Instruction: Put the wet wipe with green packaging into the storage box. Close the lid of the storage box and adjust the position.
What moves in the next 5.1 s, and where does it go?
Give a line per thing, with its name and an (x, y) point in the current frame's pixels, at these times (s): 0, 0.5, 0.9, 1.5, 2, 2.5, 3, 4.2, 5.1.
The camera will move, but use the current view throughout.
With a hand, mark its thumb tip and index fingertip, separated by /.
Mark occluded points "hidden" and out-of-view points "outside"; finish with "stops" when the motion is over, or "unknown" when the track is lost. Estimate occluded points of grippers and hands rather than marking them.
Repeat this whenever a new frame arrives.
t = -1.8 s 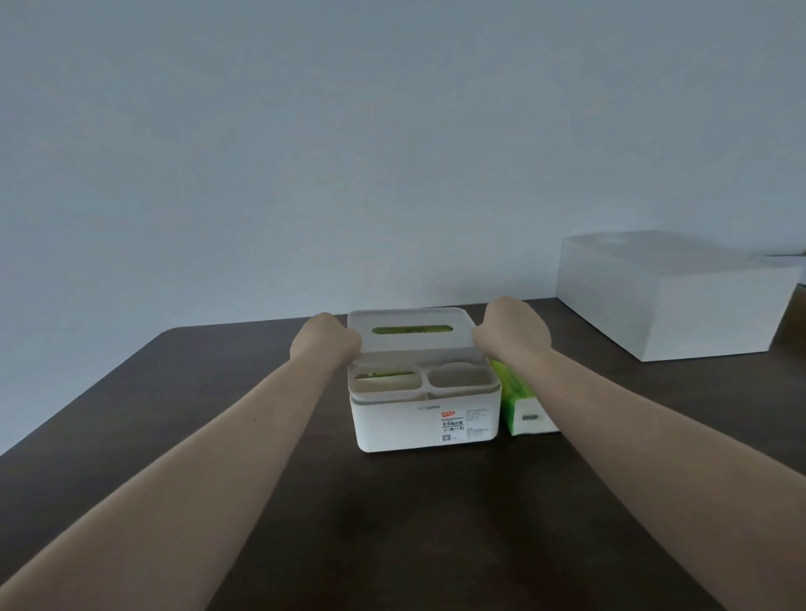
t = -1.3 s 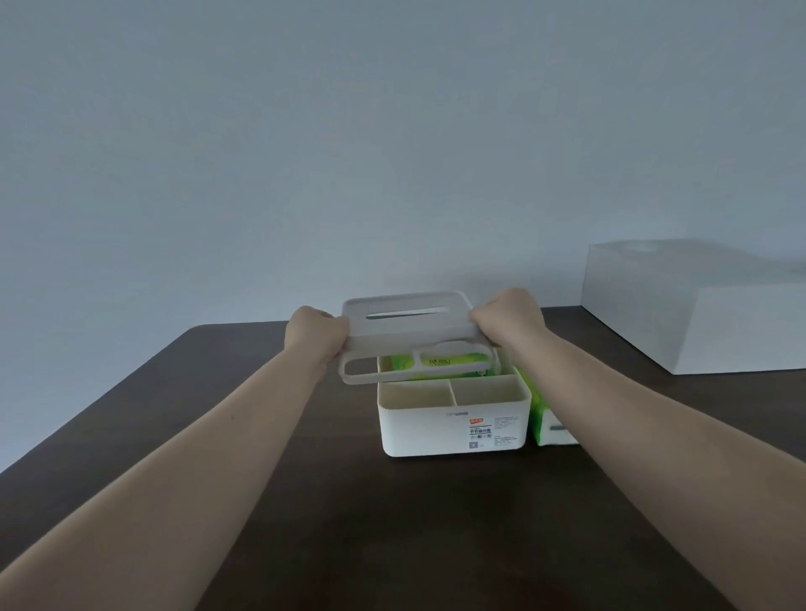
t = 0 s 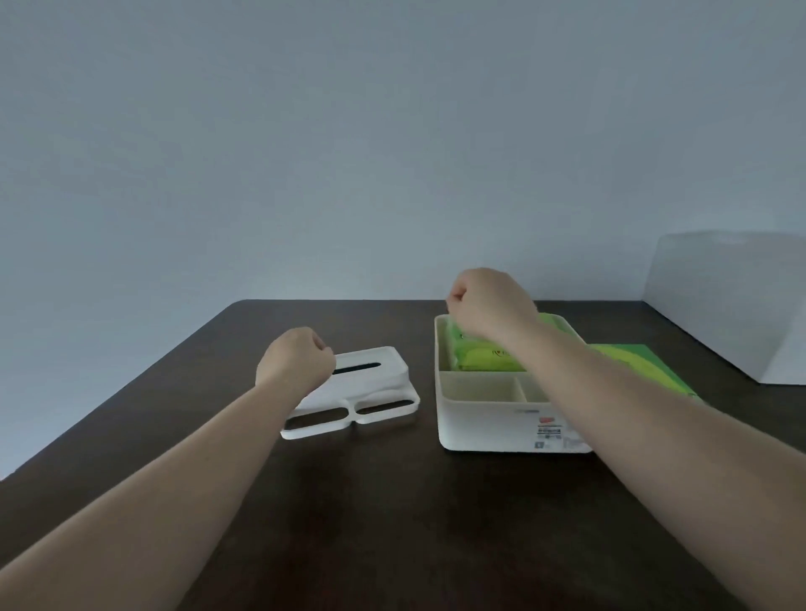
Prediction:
white slotted box lid: (349, 389) (349, 389) (349, 389) (349, 389) (349, 389) (349, 389) (349, 389) (347, 335) (531, 349)
green wet wipe pack: (489, 349) (508, 342) (501, 328) (424, 303) (423, 319) stops
green wet wipe pack: (640, 372) (644, 399) (645, 402) (622, 303) (520, 309) (505, 345) (512, 335) stops
left hand: (319, 350)/(324, 357) (468, 323)/(442, 341) (445, 306)/(440, 306) (386, 304)/(391, 304) (374, 322)/(380, 325) (383, 338)/(390, 336) (314, 376)/(325, 374) (280, 371)/(278, 364) (443, 363)/(442, 363)
right hand: (468, 302)/(465, 315) (614, 355)/(622, 335) (585, 395)/(608, 339) (592, 308)/(606, 243) (517, 336)/(471, 274) (518, 364)/(460, 318) (444, 321)/(439, 332) (399, 299)/(419, 302) (580, 336)/(591, 347)

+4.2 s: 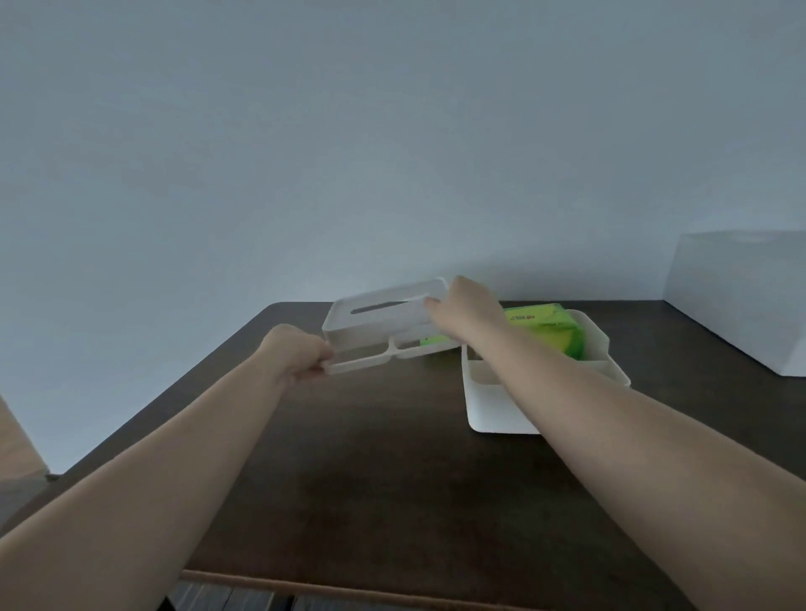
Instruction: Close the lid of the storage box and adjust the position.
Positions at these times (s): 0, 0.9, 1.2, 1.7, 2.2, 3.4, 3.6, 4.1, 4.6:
white slotted box lid: (388, 324) (518, 339) (517, 344) (515, 344) (517, 347) (515, 343) (511, 347) (508, 348) (576, 321)
white storage box: (514, 397) (514, 397) (514, 397) (514, 397) (514, 397) (514, 397) (514, 397) (534, 403) (609, 367)
green wet wipe pack: (539, 331) (539, 331) (539, 331) (539, 331) (539, 331) (539, 331) (539, 331) (541, 325) (618, 297)
left hand: (324, 360)/(322, 353) (471, 353)/(471, 353) (478, 318)/(467, 354) (469, 315)/(459, 347) (456, 328)/(465, 342) (528, 344)/(463, 330) (484, 309)/(468, 324) (501, 364)/(506, 357) (548, 338)/(562, 334)
right hand: (431, 294)/(448, 298) (600, 328)/(611, 336) (606, 335)/(610, 344) (613, 333)/(612, 341) (613, 326)/(613, 335) (580, 321)/(580, 343) (575, 320)/(573, 337) (597, 376)/(584, 357) (694, 345)/(678, 348)

